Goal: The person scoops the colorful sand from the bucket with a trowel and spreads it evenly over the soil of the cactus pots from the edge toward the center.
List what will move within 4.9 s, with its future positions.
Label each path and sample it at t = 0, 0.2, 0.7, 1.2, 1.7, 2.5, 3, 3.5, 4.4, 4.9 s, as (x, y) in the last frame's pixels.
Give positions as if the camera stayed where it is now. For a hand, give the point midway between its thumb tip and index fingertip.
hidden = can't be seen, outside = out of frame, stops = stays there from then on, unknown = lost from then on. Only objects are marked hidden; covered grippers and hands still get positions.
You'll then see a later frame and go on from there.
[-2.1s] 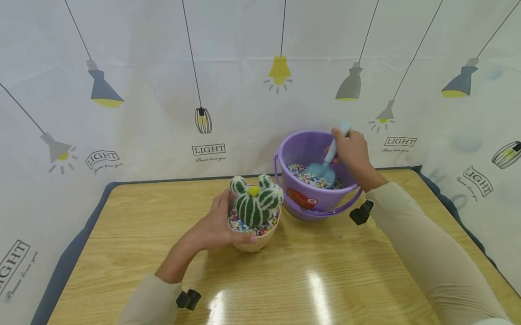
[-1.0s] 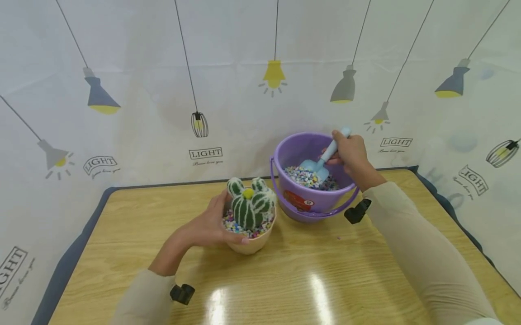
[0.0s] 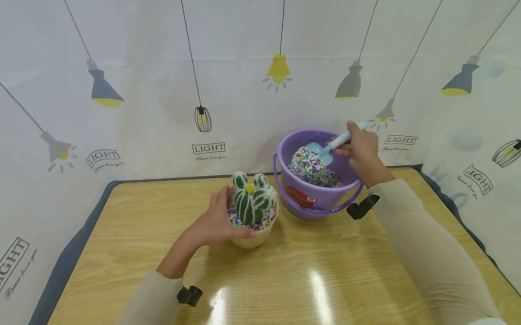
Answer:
light blue plastic trowel: (326, 151) (326, 149) (321, 160) (319, 173) (314, 186) (299, 187) (292, 182) (290, 176) (317, 142) (323, 141)
right hand: (345, 127) (348, 126) (342, 136) (344, 146) (340, 160) (322, 158) (312, 156) (310, 148) (345, 111) (339, 112)

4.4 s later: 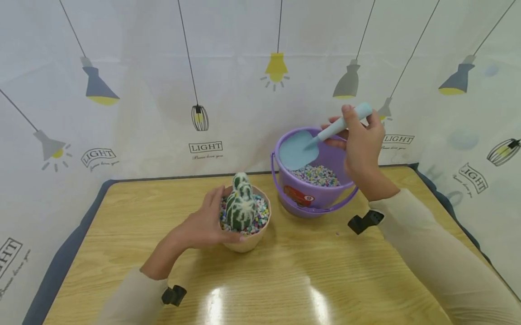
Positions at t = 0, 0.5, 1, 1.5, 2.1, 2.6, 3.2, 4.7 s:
light blue plastic trowel: (315, 141) (321, 140) (330, 143) (326, 151) (323, 152) (321, 158) (322, 160) (320, 163)
right hand: (343, 110) (337, 111) (329, 121) (326, 133) stops

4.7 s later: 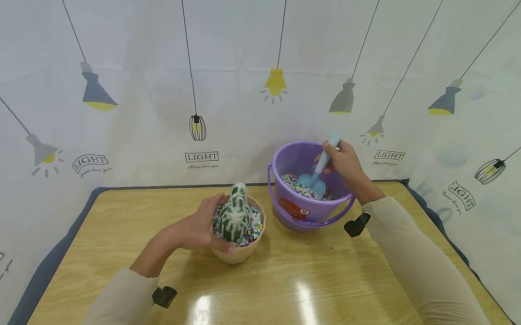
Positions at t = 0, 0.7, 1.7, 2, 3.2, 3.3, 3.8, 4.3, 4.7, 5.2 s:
light blue plastic trowel: (316, 175) (315, 175) (321, 161) (325, 161) (293, 169) (292, 169) (283, 171) (275, 172) (270, 170) (271, 166)
right hand: (321, 146) (323, 147) (340, 140) (345, 139) (313, 143) (311, 143) (299, 141) (289, 141) (285, 139) (287, 135)

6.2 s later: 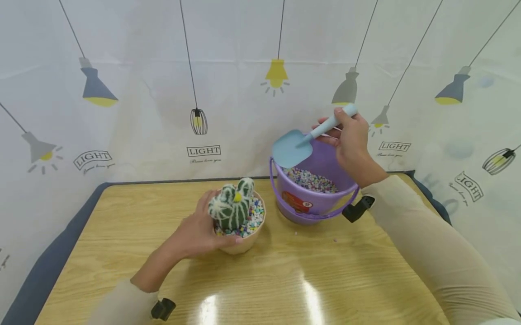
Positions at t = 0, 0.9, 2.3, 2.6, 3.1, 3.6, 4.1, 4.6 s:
light blue plastic trowel: (306, 139) (318, 149) (316, 156) (315, 161) (315, 165) stops
right hand: (332, 111) (326, 123) (315, 139) (314, 140) (314, 139) (316, 137) (319, 139) (321, 139)

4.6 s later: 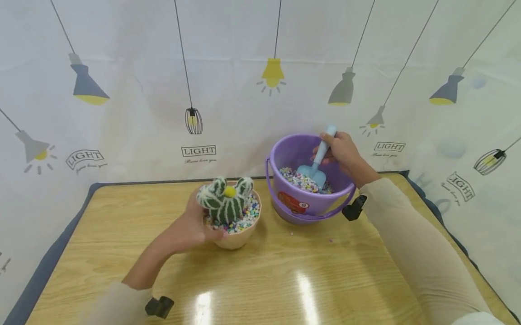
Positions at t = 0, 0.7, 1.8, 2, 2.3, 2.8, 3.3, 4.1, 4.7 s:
light blue plastic trowel: (315, 166) (314, 165) (315, 154) (318, 152) (318, 151) (300, 152) (286, 155) (275, 157) (273, 157)
left hand: (231, 208) (234, 205) (228, 202) (229, 204) (231, 202) (228, 201) (222, 198) stops
right hand: (317, 139) (320, 138) (331, 130) (335, 129) (338, 128) (321, 129) (305, 129) (290, 129) (289, 126)

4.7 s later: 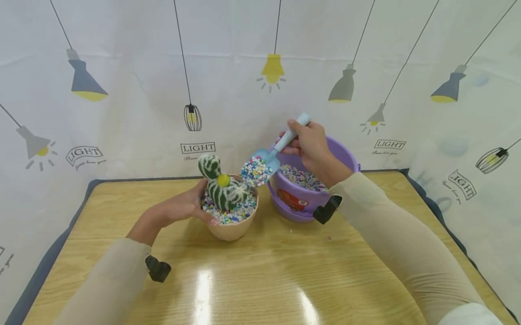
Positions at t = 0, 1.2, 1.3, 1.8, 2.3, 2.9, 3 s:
light blue plastic trowel: (273, 154) (269, 150) (269, 150) (259, 149) (260, 144) (273, 138) (279, 136)
right hand: (289, 124) (287, 121) (287, 120) (276, 117) (278, 114) (294, 108) (301, 106)

